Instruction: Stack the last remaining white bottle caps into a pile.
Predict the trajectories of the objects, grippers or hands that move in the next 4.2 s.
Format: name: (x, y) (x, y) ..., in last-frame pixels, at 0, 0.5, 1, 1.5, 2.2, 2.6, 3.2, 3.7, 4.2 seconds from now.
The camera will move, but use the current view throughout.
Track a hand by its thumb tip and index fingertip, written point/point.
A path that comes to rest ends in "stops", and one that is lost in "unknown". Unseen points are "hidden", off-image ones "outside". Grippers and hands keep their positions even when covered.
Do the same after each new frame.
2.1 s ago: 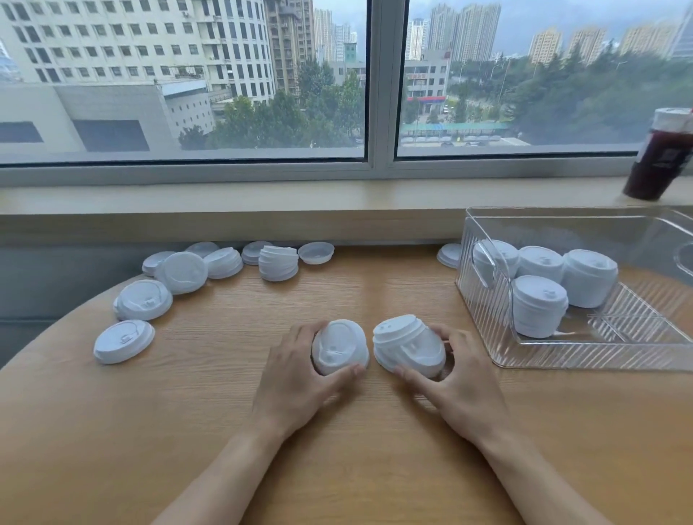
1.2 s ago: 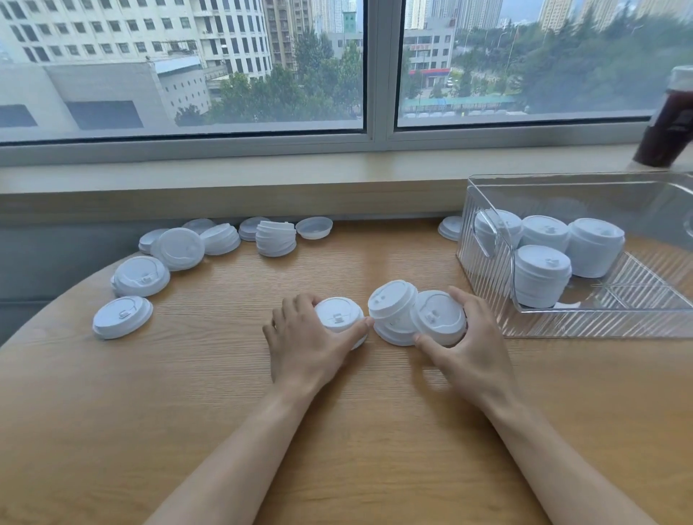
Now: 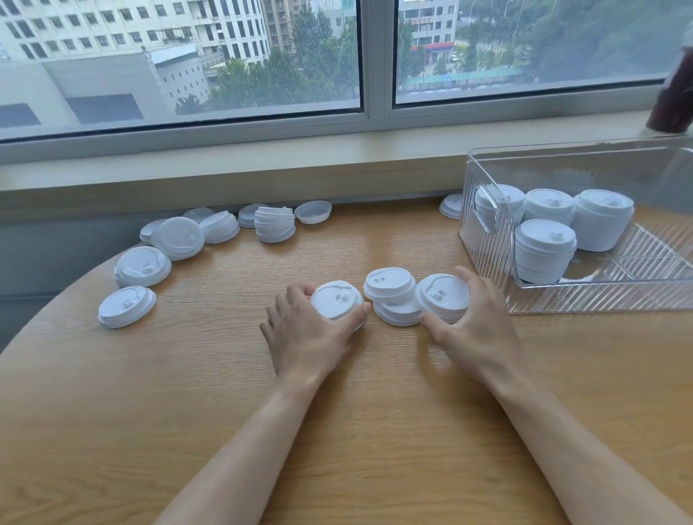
white plastic cup lid: (337, 303) (343, 319) (345, 348) stops
white plastic cup lid: (443, 296) (409, 295) (350, 312) (330, 311) (329, 329) (329, 329) (329, 329) hidden hidden
white plastic cup lid: (389, 284) (389, 284) (389, 284) (385, 282) (349, 299) (331, 300) hidden hidden hidden
white plastic cup lid: (397, 312) (397, 312) (397, 312) (397, 312) (397, 312) (396, 301) (370, 298) (348, 322) (350, 328)
left hand: (369, 304)/(315, 294) (351, 345)/(338, 284) (360, 342)/(346, 285) (346, 336)/(328, 296) (334, 319)/(326, 277) (336, 319)/(323, 289) (353, 350)/(338, 304) (340, 338)/(333, 305) (345, 341)/(336, 304)
right hand: (422, 314)/(455, 270) (393, 324)/(417, 268) (363, 347)/(367, 281) (375, 291)/(412, 264) (350, 320)/(361, 259) (384, 294)/(395, 270) (366, 328)/(374, 277) (353, 346)/(351, 295) (347, 355)/(354, 304)

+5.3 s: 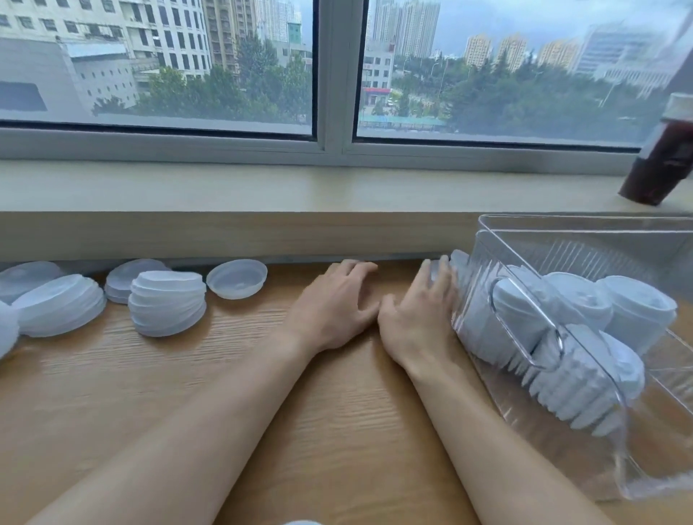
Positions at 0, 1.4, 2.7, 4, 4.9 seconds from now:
white plastic cup lid: (349, 266) (280, 396) outside outside outside
white plastic cup lid: (446, 268) (402, 373) outside outside hidden
left hand: (386, 296)/(375, 261) (301, 408)/(272, 351) outside/(128, 509) outside outside
right hand: (396, 294)/(433, 260) (432, 396)/(439, 364) outside/(338, 521) outside/(320, 521) outside

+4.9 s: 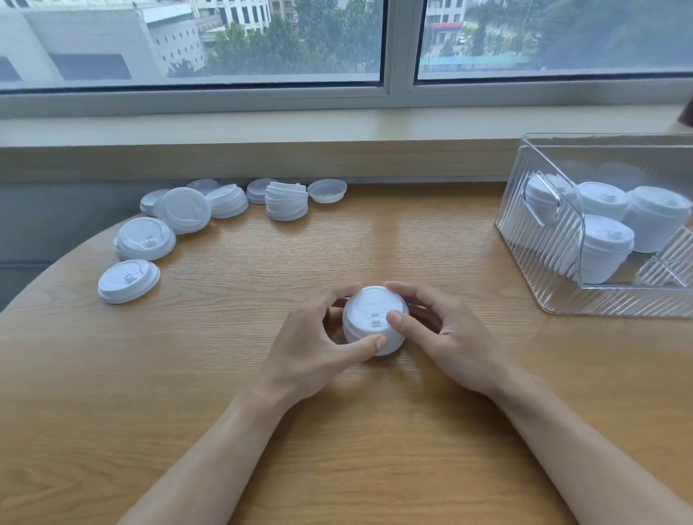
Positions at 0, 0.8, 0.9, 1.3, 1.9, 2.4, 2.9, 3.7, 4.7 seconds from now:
white plastic cup lid: (327, 191) (327, 191) (327, 191) (327, 191) (329, 190) (379, 227) (414, 269) (418, 281) (391, 287)
white plastic cup lid: (287, 192) (287, 192) (287, 192) (287, 192) (291, 188) (313, 212) (320, 258) (307, 267) (304, 268)
white plastic cup lid: hidden hidden hidden hidden hidden (306, 213) (321, 265) (327, 262) (327, 262)
white plastic cup lid: hidden hidden hidden hidden hidden (304, 218) (326, 271) (329, 277) (329, 277)
white plastic cup lid: (287, 212) (287, 212) (287, 212) (287, 212) (291, 203) (306, 227) (329, 273) (310, 291) (310, 291)
left hand: (386, 342)/(365, 289) (359, 306)/(342, 271) (325, 277)/(315, 261) (294, 236)/(259, 201) (308, 202)/(283, 172) (328, 234)/(304, 204) (345, 285)/(308, 248) (323, 295)/(288, 245) (325, 288)/(289, 243)
right hand: (390, 317)/(385, 290) (404, 287)/(399, 265) (409, 269)/(401, 256) (350, 237)/(363, 209) (313, 199)/(346, 171) (360, 243)/(388, 209) (390, 280)/(415, 251) (401, 307)/(419, 254) (385, 309)/(401, 259)

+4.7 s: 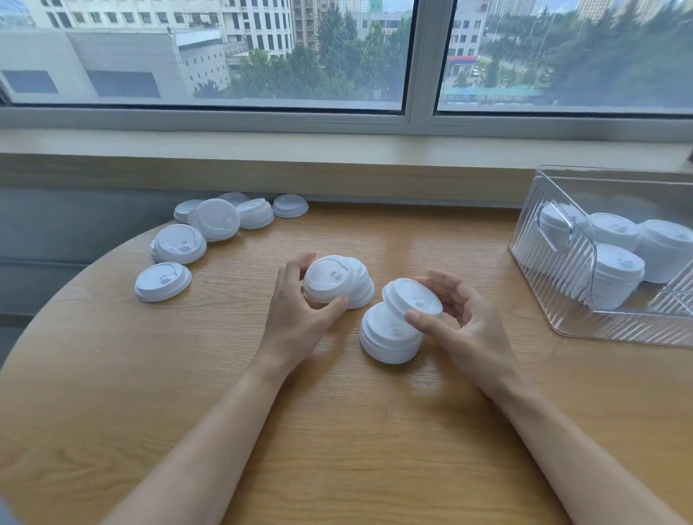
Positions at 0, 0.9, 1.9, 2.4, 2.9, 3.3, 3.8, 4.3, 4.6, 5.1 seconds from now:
white plastic cup lid: (413, 300) (395, 325) hidden hidden hidden hidden hidden hidden hidden hidden
white plastic cup lid: (329, 278) (365, 294) (393, 312) stops
white plastic cup lid: (354, 275) (354, 275) (354, 275) (354, 275) (354, 275) (356, 271) (352, 277) (360, 275) (360, 274) (349, 259)
white plastic cup lid: (361, 287) (361, 287) (361, 287) (361, 287) (361, 287) (359, 285) (355, 290) (361, 289) (360, 287) (367, 272)
white plastic cup lid: (361, 297) (361, 297) (361, 297) (361, 297) (361, 297) (367, 291) (361, 296) (363, 294) (361, 293) (372, 284)
left hand: (347, 298)/(316, 255) (372, 327)/(346, 271) (391, 335)/(378, 288) (392, 335)/(377, 291) (346, 292)/(342, 274) (360, 295)/(339, 247) (374, 298)/(339, 263) (372, 302)/(341, 253) (358, 300)/(348, 249) (358, 282)/(338, 250)
right hand: (407, 320)/(422, 275) (388, 339)/(401, 283) (412, 314)/(409, 297) (411, 319)/(406, 298) (407, 318)/(411, 288) (385, 350)/(405, 286) (412, 313)/(412, 281) (408, 293)/(399, 273) (387, 303)/(378, 266) (362, 300)/(367, 260)

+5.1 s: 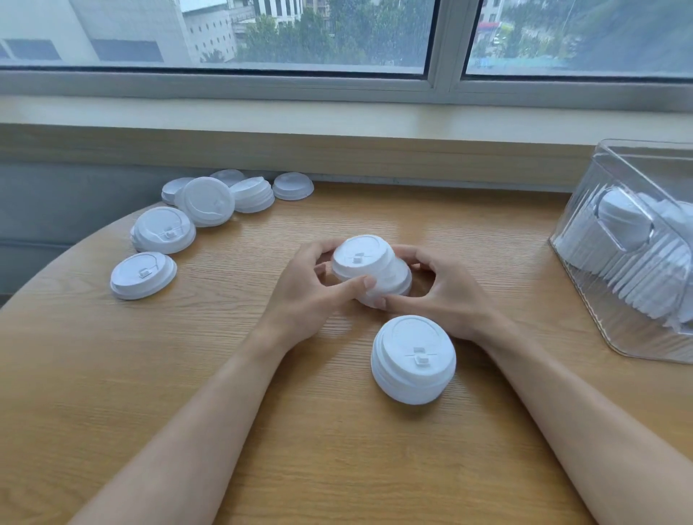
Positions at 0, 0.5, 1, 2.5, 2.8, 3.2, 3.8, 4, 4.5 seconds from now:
white plastic cup lid: (362, 258) (379, 287) (419, 347) hidden hidden hidden hidden hidden hidden
white plastic cup lid: (386, 276) (431, 268) (465, 294) (473, 310) (469, 309) (504, 289) (440, 360) stops
white plastic cup lid: (383, 292) (383, 292) (383, 292) (396, 284) (380, 274) (420, 336) hidden hidden hidden
left hand: (371, 282)/(348, 242) (401, 322)/(361, 264) (452, 395)/(407, 316) (412, 302)/(385, 259) (394, 287)/(365, 248) (438, 367)/(411, 301) (441, 390)/(410, 290) (437, 386)/(418, 296) (426, 366)/(414, 307)
right hand: (376, 304)/(382, 254) (410, 296)/(438, 252) (432, 309)/(461, 270) (468, 300)/(481, 284) (433, 312)/(475, 287) (478, 297)/(508, 258) (429, 372)/(429, 297) (431, 379)/(429, 308) (443, 360)/(432, 313)

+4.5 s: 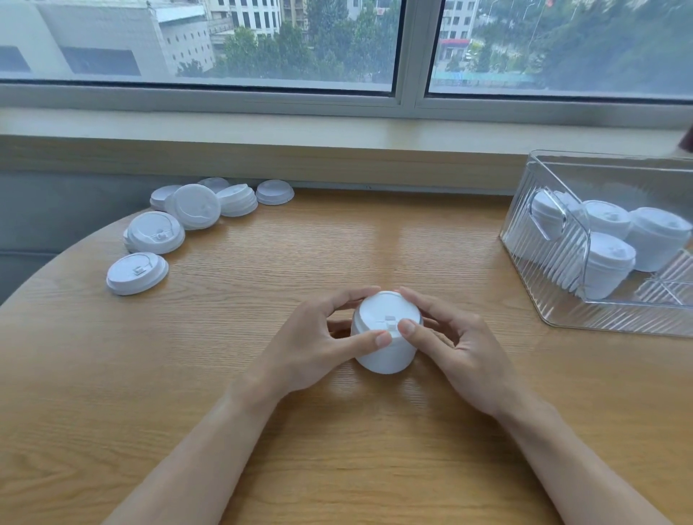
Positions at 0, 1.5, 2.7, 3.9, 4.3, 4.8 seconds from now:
white plastic cup lid: (387, 317) (349, 338) (349, 338) (349, 338) (349, 338) hidden
white plastic cup lid: (136, 273) (136, 273) (132, 271) (263, 313) (333, 308) (309, 285)
white plastic cup lid: (154, 233) (154, 233) (156, 228) (319, 330) (410, 306) (358, 314)
left hand: (388, 334)/(379, 289) (189, 350)/(177, 309) (147, 273)/(110, 248) (279, 338)/(246, 282) (338, 328)/(312, 280) (312, 298)/(284, 271)
right hand: (401, 328)/(394, 294) (261, 370)/(261, 338) (137, 244)/(165, 209) (286, 365)/(330, 294) (383, 326)/(418, 276) (314, 324)/(373, 294)

